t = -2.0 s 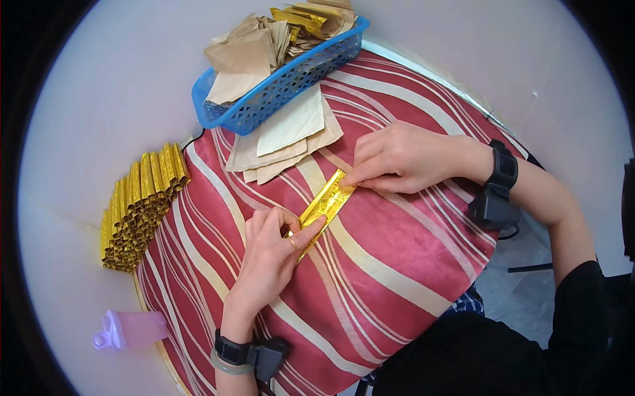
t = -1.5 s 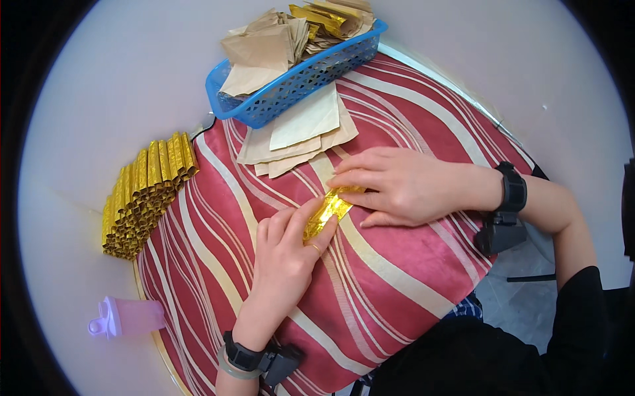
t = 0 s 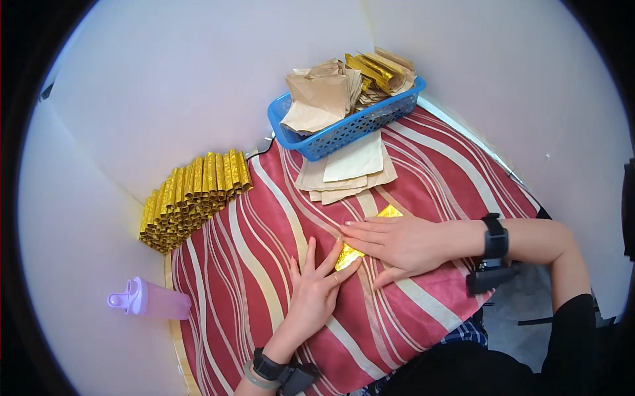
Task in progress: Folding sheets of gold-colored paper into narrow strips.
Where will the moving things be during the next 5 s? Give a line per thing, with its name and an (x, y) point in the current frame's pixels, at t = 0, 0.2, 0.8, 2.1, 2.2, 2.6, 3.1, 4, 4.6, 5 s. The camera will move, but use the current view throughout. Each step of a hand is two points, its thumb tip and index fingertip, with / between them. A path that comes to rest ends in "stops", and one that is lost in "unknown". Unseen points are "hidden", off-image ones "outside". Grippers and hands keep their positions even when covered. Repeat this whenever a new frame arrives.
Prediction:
gold foil paper sheet: (363, 242) (365, 239) (363, 238) (364, 238) (363, 239) (365, 238) (367, 236) (370, 231) (365, 236) (360, 236)
left hand: (334, 283)/(360, 262) (321, 287)/(341, 273) (333, 248)/(309, 212) (335, 263)/(352, 246) (333, 262)/(350, 245) (343, 261)/(353, 247) (344, 263)/(352, 244) (329, 282)/(348, 251) (332, 267)/(335, 255) (323, 255)/(320, 252)
right hand: (376, 282)/(353, 232) (379, 291)/(346, 238) (384, 295)/(342, 256) (382, 277)/(355, 228) (391, 265)/(363, 218) (382, 285)/(357, 226) (401, 266)/(377, 211) (408, 261)/(386, 205) (402, 228)/(401, 215) (405, 235)/(404, 231)

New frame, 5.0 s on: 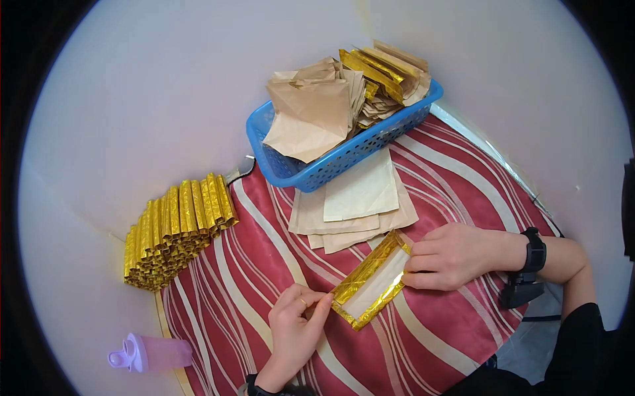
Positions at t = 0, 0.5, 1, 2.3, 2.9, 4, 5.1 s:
gold foil paper sheet: (372, 281) (377, 287) (377, 293) (384, 293) (383, 294) (386, 304) (374, 307)
left hand: (330, 302)/(326, 298) (358, 323)/(363, 318) (357, 330)/(355, 324) (359, 329)/(355, 324) (364, 342)/(384, 312) (332, 368)/(350, 346) (328, 319)/(321, 297)
right hand: (423, 279)/(423, 275) (422, 279)/(420, 274) (416, 280)/(419, 266) (421, 276)/(415, 267) (432, 293)/(398, 285) (443, 285)/(417, 275) (441, 315)/(417, 309)

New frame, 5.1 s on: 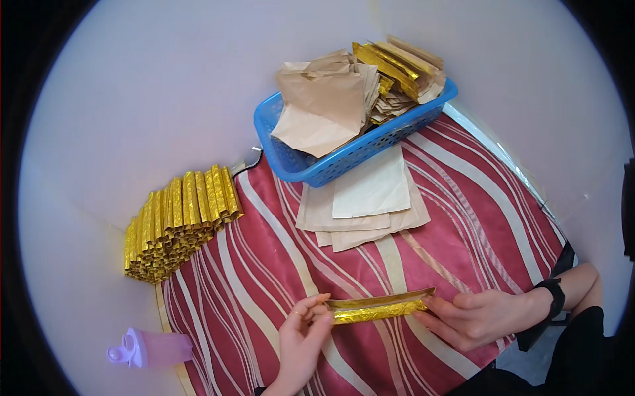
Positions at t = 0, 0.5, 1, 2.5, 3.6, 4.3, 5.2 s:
gold foil paper sheet: (379, 308) (377, 321) (407, 314) (401, 302) (398, 295) stops
left hand: (332, 319)/(326, 296) (339, 285)/(337, 269) (410, 281)/(402, 247) (361, 329)/(369, 306) (366, 338)/(360, 333) (364, 330)/(357, 328) (364, 335)/(373, 324)
right hand: (446, 319)/(423, 312) (451, 328)/(436, 321) (418, 273)/(419, 258) (441, 291)/(420, 262) (439, 284)/(438, 271) (435, 277)/(438, 266) (429, 328)/(399, 293)

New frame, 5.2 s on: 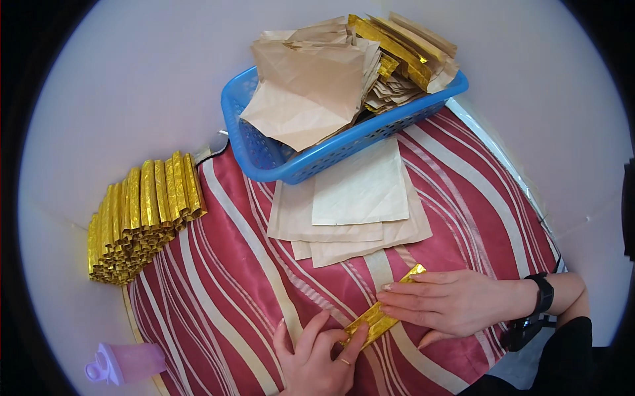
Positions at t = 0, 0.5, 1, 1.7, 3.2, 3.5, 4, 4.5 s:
left hand: (348, 349)/(357, 338) (356, 363)/(366, 338) (349, 365)/(362, 340) (347, 361)/(362, 333) (359, 352)/(360, 339) (360, 355)/(365, 340) (362, 353)/(362, 338) (338, 332)/(333, 322)
right hand: (419, 345)/(387, 308) (425, 364)/(383, 301) (422, 384)/(379, 328) (419, 379)/(373, 324) (429, 291)/(407, 286) (431, 290)/(420, 284) (428, 287)/(422, 280) (410, 277)/(411, 262)

